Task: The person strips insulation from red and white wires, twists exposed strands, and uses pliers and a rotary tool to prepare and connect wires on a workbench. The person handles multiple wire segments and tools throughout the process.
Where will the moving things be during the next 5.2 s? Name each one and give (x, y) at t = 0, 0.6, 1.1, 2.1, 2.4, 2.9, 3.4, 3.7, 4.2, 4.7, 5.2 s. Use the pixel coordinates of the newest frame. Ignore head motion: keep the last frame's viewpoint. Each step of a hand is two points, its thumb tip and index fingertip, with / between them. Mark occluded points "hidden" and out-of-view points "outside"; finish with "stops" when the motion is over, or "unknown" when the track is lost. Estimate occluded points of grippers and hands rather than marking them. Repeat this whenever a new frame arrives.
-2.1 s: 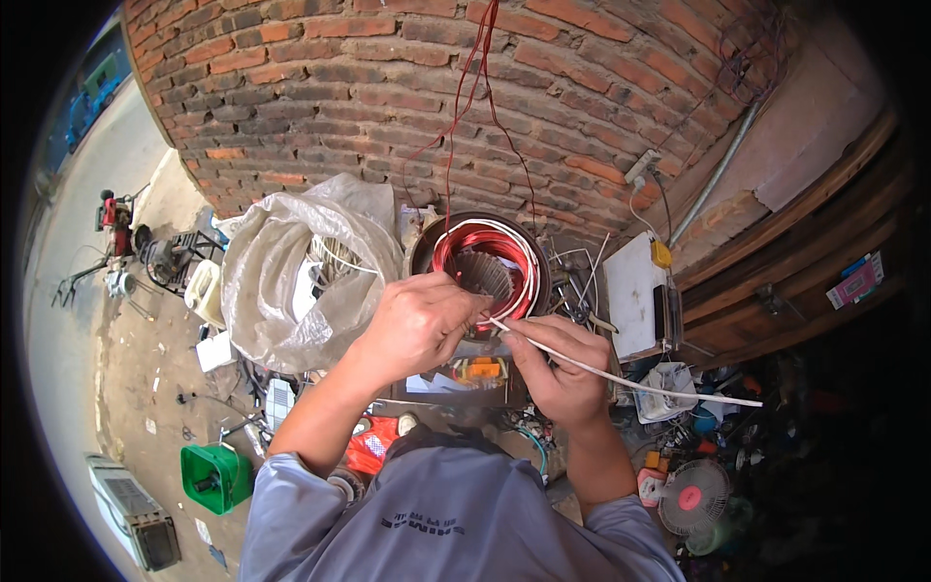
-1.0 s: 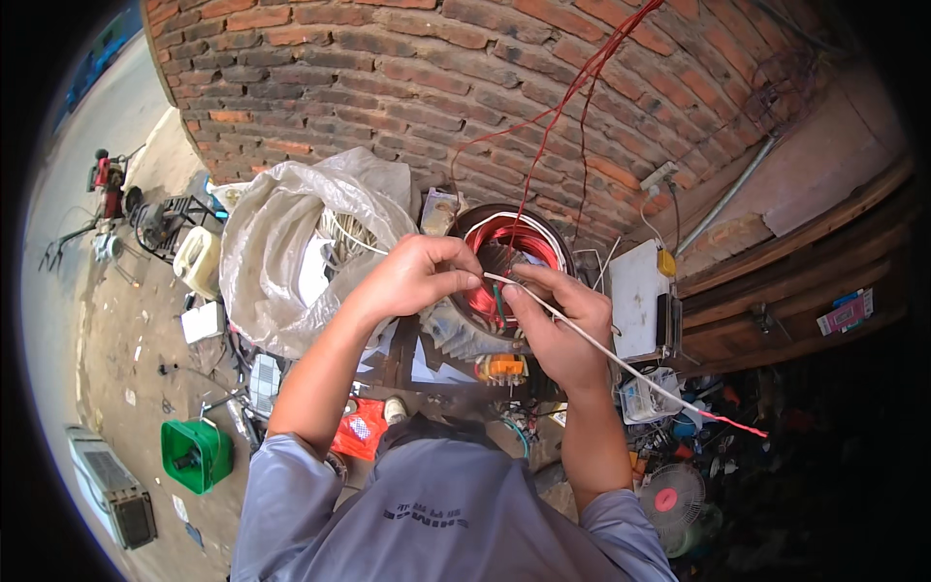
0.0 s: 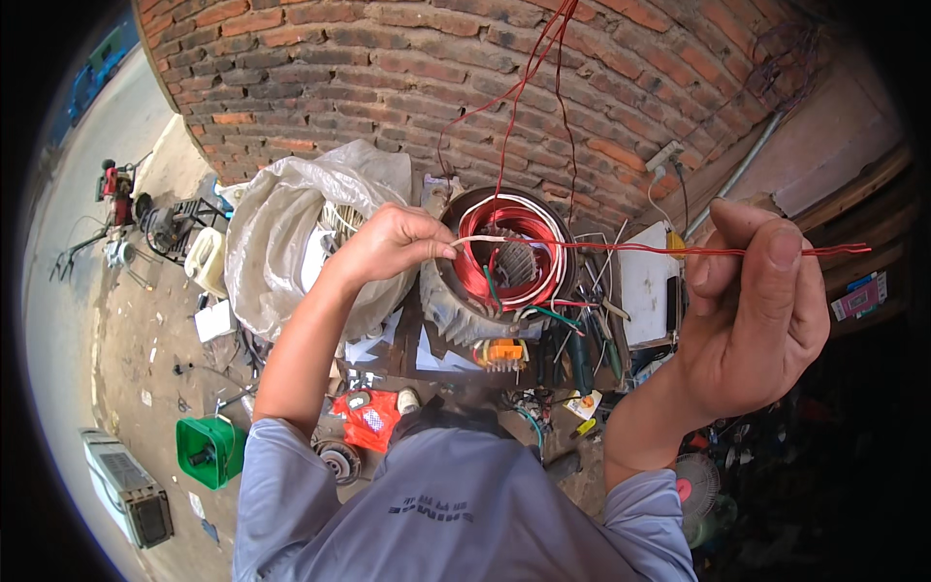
white insulating sleeve: (468, 240) (463, 296) (501, 277) (489, 260) (487, 240) (497, 288) (512, 317) (513, 320) (515, 308) (508, 320) (519, 317)
long red enamelled wire lead: (669, 250) (650, 388) (677, 366) (656, 312) (676, 242) (642, 362) (667, 310) (666, 320) (672, 291) (651, 302) (671, 305)
short red insulated wire: hidden hidden hidden (472, 285) (456, 309) (431, 349) (423, 302) (422, 301) (427, 292) (417, 298) (461, 285)
left hand: (449, 257)/(452, 247) (440, 275)/(447, 258) (414, 253)/(421, 239) (493, 298)/(465, 273) (480, 290)/(455, 286) (452, 329)/(437, 337) (437, 301)/(442, 280) (434, 301)/(443, 277) (447, 299)/(453, 287) (440, 302)/(449, 290) (450, 294)/(444, 261)
right hand: (790, 218)/(722, 201) (721, 408)/(694, 381) (575, 339)/(579, 319) (566, 283)/(554, 273) (562, 228)/(550, 220) (537, 320)/(538, 308) (580, 328)/(567, 333) (573, 341)/(565, 345) (589, 309)/(582, 313) (579, 324)/(573, 328) (585, 316)/(580, 318)

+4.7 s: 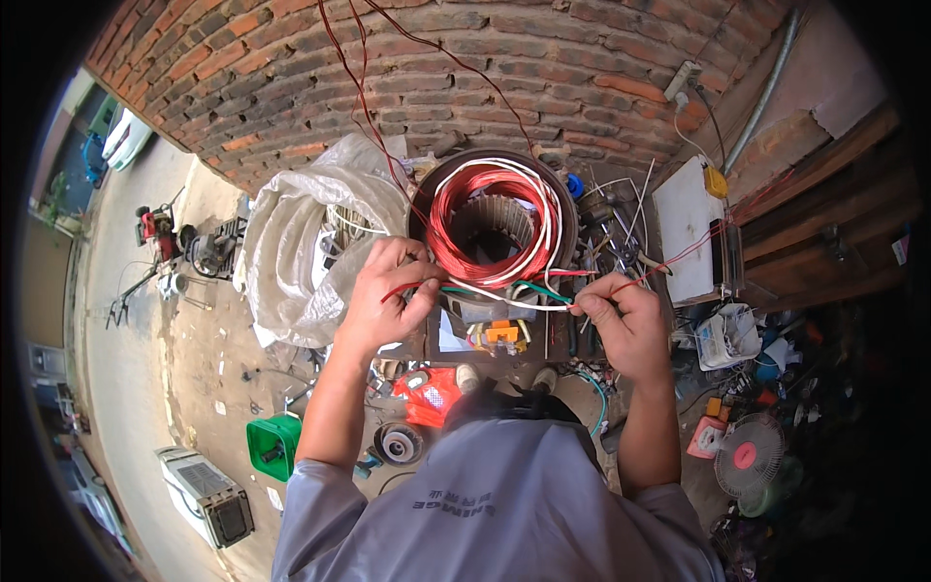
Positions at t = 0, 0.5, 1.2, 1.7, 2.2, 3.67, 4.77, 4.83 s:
white insulating sleeve: (502, 298) (515, 293) (557, 280) (562, 281) (563, 277) (575, 279) stops
long red enamelled wire lead: (672, 260) (700, 261) (690, 275) (678, 231) (689, 260) (684, 246) stops
wire stripper pliers with cream and green handles: (640, 259) (640, 259) (640, 259) (640, 259) (640, 259) (643, 310) (619, 312) (620, 313)
green insulated wire: (544, 292) (544, 292) (570, 278) (567, 284) (566, 282) (576, 284) stops
short red insulated wire: (403, 288) (424, 273) stops
left hand: (431, 288)/(439, 273) (417, 284)/(402, 251) (536, 285)/(552, 274) (552, 290)/(555, 279) (556, 288)/(553, 280) (564, 290)/(575, 275) (565, 292)/(584, 269) (564, 293)/(583, 270)
right hand: (584, 296)/(579, 300) (594, 283)/(590, 286) (594, 277)/(590, 278) (592, 266)/(586, 275) (633, 261)/(611, 263) (644, 337)/(636, 334) (602, 342)/(597, 329) (603, 339)/(597, 327)

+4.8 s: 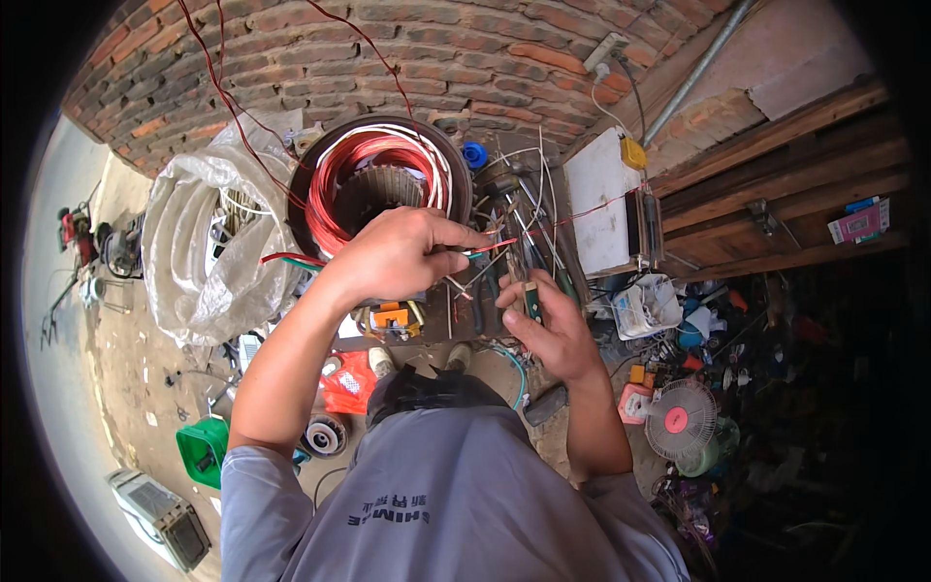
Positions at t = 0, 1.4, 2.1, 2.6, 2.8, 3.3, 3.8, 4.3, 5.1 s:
white insulating sleeve: (477, 252) (462, 253) (453, 261) (447, 270) (445, 274) (439, 285) stops
wire stripper pliers with cream and green handles: (525, 288) (485, 279) (496, 329) (502, 353) (517, 354) (515, 356) (455, 346) (442, 345) (442, 345)
green insulated wire: (474, 256) (467, 255) (441, 268) (444, 269) (439, 269) (420, 275) (433, 292) (439, 303) (442, 306)
left hand: (460, 269)/(481, 244) (450, 263)/(454, 253) (428, 273)/(421, 262) (445, 297)/(413, 283) (434, 289)/(431, 261) (417, 283)/(412, 272) (421, 298)/(419, 291) (415, 312)/(401, 308) (416, 312)/(402, 308)
right hand: (507, 318)/(500, 305) (489, 308)/(468, 288) (484, 354)/(487, 318) (484, 383)/(499, 330) (496, 386)/(515, 328) (487, 385)/(517, 317) (438, 370)/(484, 314) (422, 359)/(471, 299) (429, 361)/(471, 297)

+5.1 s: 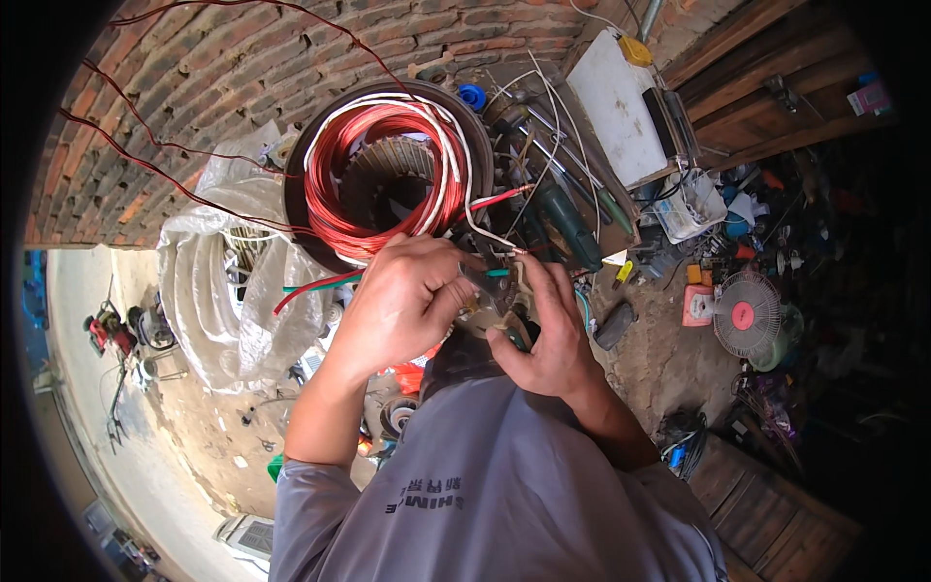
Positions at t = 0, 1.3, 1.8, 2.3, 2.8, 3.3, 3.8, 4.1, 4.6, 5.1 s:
wire stripper pliers with cream and green handles: (503, 310) (504, 299) (524, 285) (511, 297) (514, 298) (525, 300) (519, 299) (555, 302) (581, 295) (580, 285)
green insulated wire: (493, 272) (503, 265) (497, 291) (502, 276) (483, 277) (489, 275) (483, 276) (509, 281) stops
left hand: (467, 287)/(451, 288) (475, 277)/(481, 264) (472, 297)/(475, 285) (480, 294)/(475, 286) (491, 303)/(474, 282) (513, 307)/(462, 295) (496, 298)/(476, 281) (493, 291)/(490, 281) stops
right hand: (495, 332)/(521, 252) (480, 342)/(505, 273) (503, 303)/(521, 237) (502, 318)/(515, 247) (503, 344)/(492, 291) (515, 353)/(495, 307) (506, 357)/(489, 295) (540, 347)/(557, 281) (635, 316)/(595, 243) (626, 312)/(594, 229)

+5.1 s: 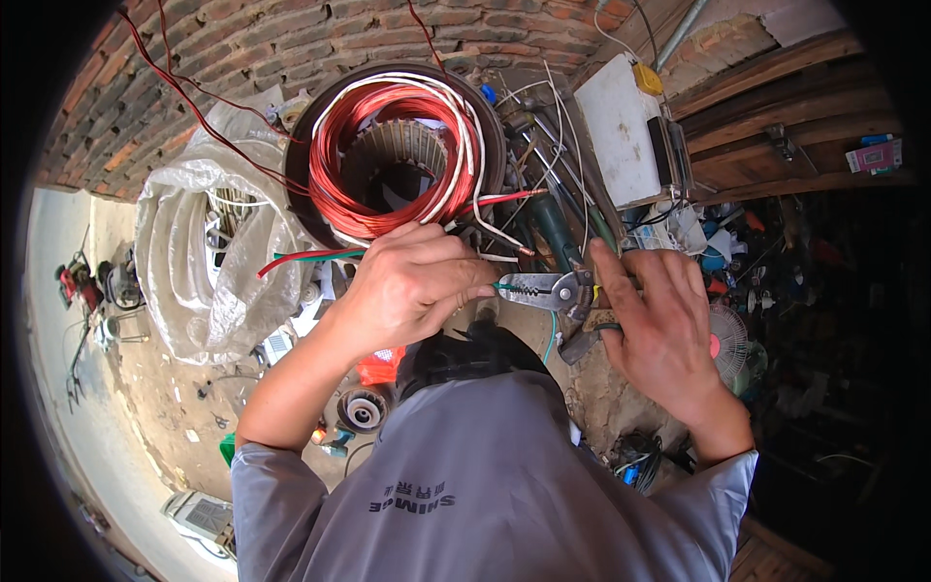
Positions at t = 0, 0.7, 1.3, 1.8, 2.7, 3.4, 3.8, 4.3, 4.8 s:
wire stripper pliers with cream and green handles: (573, 294) (574, 287) (570, 284) (551, 285) (553, 305) (524, 295) (525, 291) (529, 301) (532, 278)
green insulated wire: (500, 285) (501, 281) (489, 279) (482, 273) (471, 249) (486, 245) (487, 244) (488, 247) (473, 245)
left hand: (483, 295)/(488, 280) (480, 292)/(488, 278) (489, 297)/(480, 279) (515, 302)/(445, 294) (467, 264)/(463, 246) (475, 257)/(477, 243) (477, 260)/(471, 246) (473, 260)/(472, 250) (509, 280)/(450, 274)
right hand: (611, 326)/(597, 241) (619, 319)/(593, 235) (612, 302)/(584, 236) (575, 300)/(564, 240) (553, 325)/(561, 273) (526, 316)/(533, 267) (529, 317)/(533, 265) (533, 314)/(533, 259) (542, 303)/(543, 245)

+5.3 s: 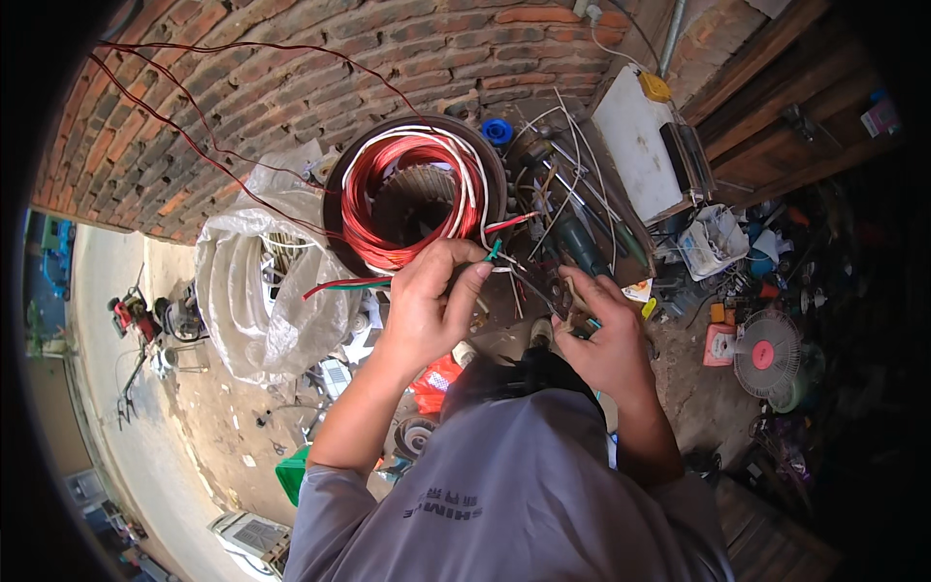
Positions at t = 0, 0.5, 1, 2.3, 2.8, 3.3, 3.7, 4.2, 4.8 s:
wire stripper pliers with cream and green handles: (564, 306) (536, 326) (534, 317) (581, 315) (579, 252) (572, 251) (575, 253) (565, 269) (571, 279)
green insulated wire: (492, 253) (486, 259) (495, 275) (493, 276) (502, 256) (503, 259) (505, 261) (494, 261) (502, 260)
left hand: (484, 268)/(476, 261) (475, 265)/(477, 267) (507, 304)/(485, 283) (496, 294)/(486, 280) (492, 266)/(496, 263) (493, 265)/(496, 267) (494, 269)/(497, 270) (534, 282)/(475, 293) (539, 278)/(478, 292)
right hand: (560, 320)/(562, 267) (531, 345)/(527, 300) (526, 336)/(522, 296) (566, 339)/(569, 283) (619, 266)/(583, 196) (613, 245)/(571, 195) (614, 263)/(572, 204) (582, 281)/(556, 226) (575, 291)/(567, 234)

